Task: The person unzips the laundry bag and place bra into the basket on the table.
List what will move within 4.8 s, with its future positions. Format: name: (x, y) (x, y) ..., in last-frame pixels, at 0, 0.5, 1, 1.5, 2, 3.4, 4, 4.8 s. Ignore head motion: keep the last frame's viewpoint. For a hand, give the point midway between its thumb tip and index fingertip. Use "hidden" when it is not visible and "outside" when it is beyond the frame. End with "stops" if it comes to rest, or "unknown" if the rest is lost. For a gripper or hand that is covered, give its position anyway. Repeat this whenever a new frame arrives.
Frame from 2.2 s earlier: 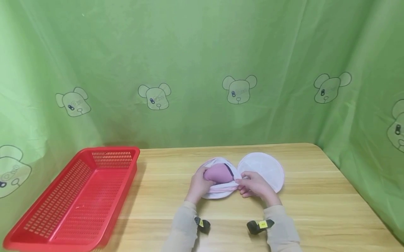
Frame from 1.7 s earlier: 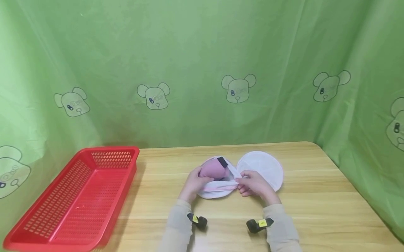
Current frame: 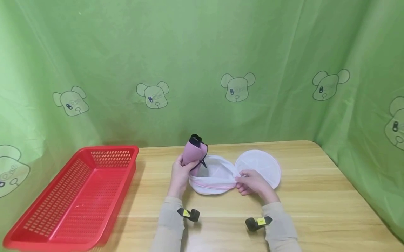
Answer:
pink bra with black straps: (194, 152) (195, 149) (196, 146) (193, 143) (186, 141) (160, 144) (146, 140) (131, 141)
left hand: (205, 156) (206, 152) (206, 149) (203, 147) (195, 145) (169, 147) (156, 144) (140, 145)

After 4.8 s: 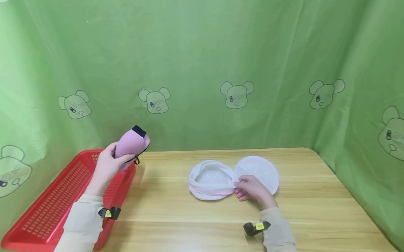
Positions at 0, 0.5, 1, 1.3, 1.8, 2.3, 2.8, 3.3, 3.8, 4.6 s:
pink bra with black straps: (132, 144) (120, 146) (110, 149) (103, 152) (97, 153) (96, 153) (96, 155) (98, 158) (101, 164) (105, 172)
red plastic basket: (83, 200) (83, 200) (83, 200) (84, 198) (84, 196) (86, 192) (87, 189) stops
left hand: (141, 148) (130, 150) (120, 153) (113, 155) (106, 156) (104, 156) (104, 159) (106, 162) (109, 168) (113, 174)

